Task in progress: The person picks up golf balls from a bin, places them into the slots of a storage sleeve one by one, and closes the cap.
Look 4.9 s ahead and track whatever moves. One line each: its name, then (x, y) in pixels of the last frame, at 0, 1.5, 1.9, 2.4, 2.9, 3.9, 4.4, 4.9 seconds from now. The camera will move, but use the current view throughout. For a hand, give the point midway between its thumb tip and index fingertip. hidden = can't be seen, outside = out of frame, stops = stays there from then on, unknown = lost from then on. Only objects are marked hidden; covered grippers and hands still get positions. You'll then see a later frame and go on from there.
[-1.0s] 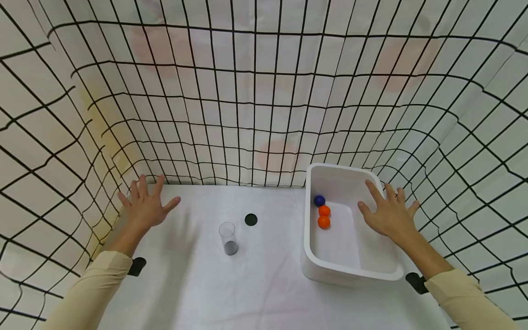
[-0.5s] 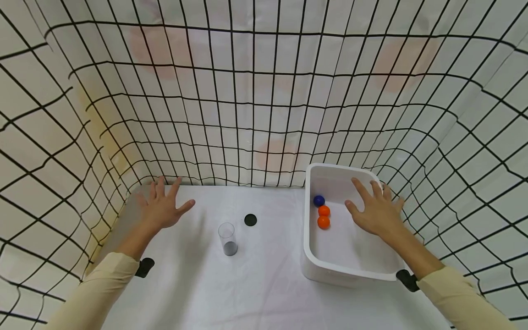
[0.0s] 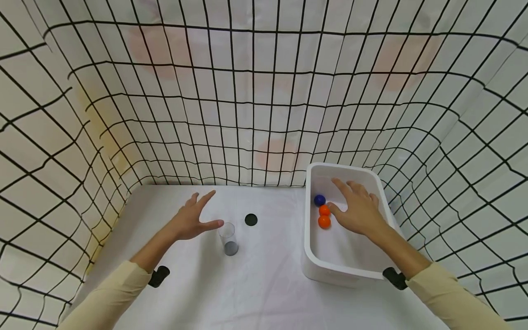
clear plastic ball sleeve: (229, 238) (229, 239) (226, 233) (226, 224) (227, 224) (222, 226) stops
left hand: (222, 206) (234, 241) (231, 235) (233, 222) (233, 222) (230, 224) (230, 225) (226, 226)
right hand: (334, 191) (325, 205) (331, 194) (332, 183) (328, 193) (327, 213) (327, 218) (326, 221)

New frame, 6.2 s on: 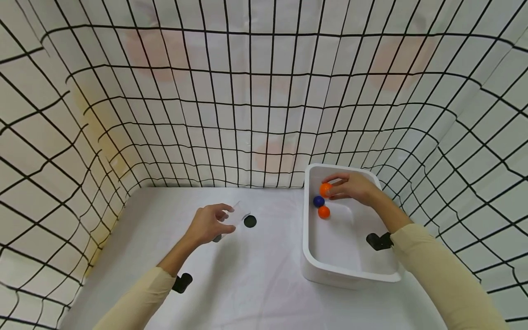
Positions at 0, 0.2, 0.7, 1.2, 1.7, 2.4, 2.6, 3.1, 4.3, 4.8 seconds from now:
clear plastic ball sleeve: (230, 222) (232, 220) (241, 217) (248, 216) (250, 217) (250, 216) (246, 215) (239, 218) (236, 221) (235, 221)
orange golf ball: (326, 190) (317, 187) (287, 194) (270, 203) (267, 206) hidden hidden hidden hidden hidden
left hand: (238, 219) (241, 218) (250, 215) (257, 216) (258, 216) (258, 215) (254, 215) (246, 217) (244, 220) (243, 220)
right hand: (327, 188) (318, 186) (290, 192) (271, 202) (268, 204) (272, 201) (285, 191) (313, 184) (325, 206) (325, 211)

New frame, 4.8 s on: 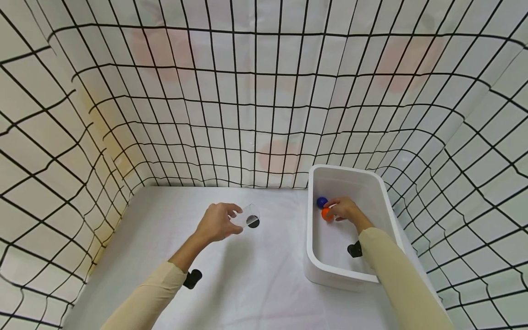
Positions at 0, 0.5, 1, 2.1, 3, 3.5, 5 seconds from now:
clear plastic ball sleeve: (238, 222) (237, 221) (238, 222) (247, 215) (252, 214) (252, 216) (239, 221)
orange golf ball: (328, 214) (328, 216) (329, 213) (300, 185) (272, 205) (268, 209) (238, 221)
left hand: (246, 221) (245, 221) (245, 221) (255, 215) (262, 214) (262, 214) (246, 222)
right hand: (329, 212) (330, 215) (330, 210) (301, 184) (272, 203) (272, 204) (323, 191)

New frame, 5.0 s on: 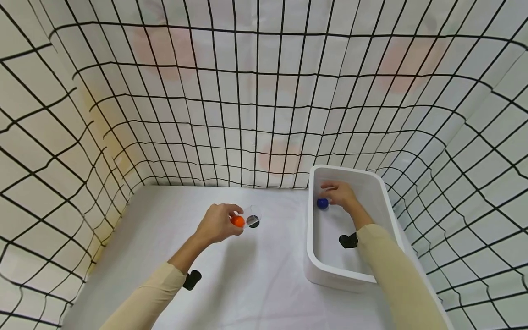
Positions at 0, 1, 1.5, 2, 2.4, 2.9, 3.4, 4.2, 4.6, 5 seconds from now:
clear plastic ball sleeve: (239, 221) (236, 222) (235, 222) (233, 223) (237, 221) (246, 220) (254, 217) (257, 217) (253, 218) (236, 219)
orange golf ball: (238, 221) (235, 222) (235, 222) (233, 223) (237, 221) (246, 220) (253, 217) (256, 217) (252, 218) (235, 219)
blue golf ball: (323, 204) (323, 204) (324, 212) (327, 212) (330, 195) (324, 183) (287, 198) (278, 209) (265, 216) (247, 215)
left hand: (247, 222) (244, 222) (243, 222) (242, 223) (246, 221) (255, 221) (262, 218) (265, 218) (263, 219) (245, 219)
right hand: (323, 191) (326, 202) (323, 208) (324, 207) (327, 192) (322, 181) (283, 196) (274, 206) (272, 207) (264, 191)

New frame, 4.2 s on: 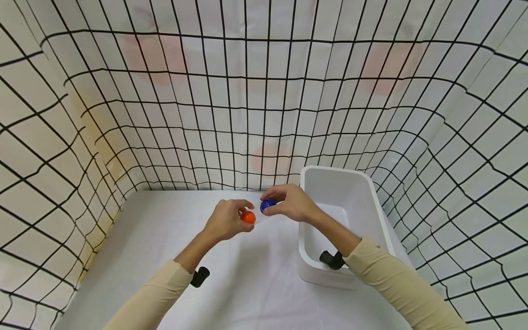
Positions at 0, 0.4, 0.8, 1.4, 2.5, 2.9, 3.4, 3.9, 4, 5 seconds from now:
clear plastic ball sleeve: (249, 217) (245, 218) (229, 220) (208, 223) (201, 228) (202, 227) (208, 229) (221, 229) (224, 228) (230, 230)
black round cap: (247, 223) (247, 223) (247, 223) (247, 223) (246, 221) (246, 221) (239, 204) (238, 194) (238, 195) (243, 208)
orange golf ball: (248, 217) (245, 218) (228, 220) (206, 224) (200, 230) (200, 229) (207, 231) (219, 230) (223, 229) (229, 230)
blue golf ball: (267, 206) (256, 214) (239, 214) (216, 216) (209, 222) (210, 222) (215, 224) (227, 223) (231, 222) (237, 223)
left hand: (258, 218) (255, 220) (237, 220) (215, 222) (209, 229) (209, 228) (214, 229) (228, 228) (231, 228) (237, 228)
right hand: (266, 206) (263, 207) (256, 191) (241, 187) (247, 219) (249, 222) (242, 203) (237, 193) (238, 193) (244, 208)

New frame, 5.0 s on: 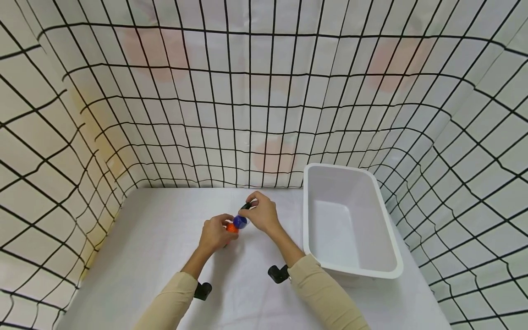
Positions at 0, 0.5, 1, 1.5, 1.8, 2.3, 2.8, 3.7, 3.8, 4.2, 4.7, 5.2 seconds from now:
black round cap: (246, 206) (243, 213) (243, 213) (242, 214) (242, 215) (242, 215) (240, 215) (239, 217) (238, 217) (237, 217) stops
blue golf ball: (240, 222) (236, 221) (236, 222) (236, 222) (235, 222) (235, 222) (234, 224) (234, 224) (232, 224) stops
right hand: (247, 207) (245, 212) (243, 214) (243, 214) (243, 216) (243, 215) (242, 217) (241, 217) (240, 219) (239, 219) stops

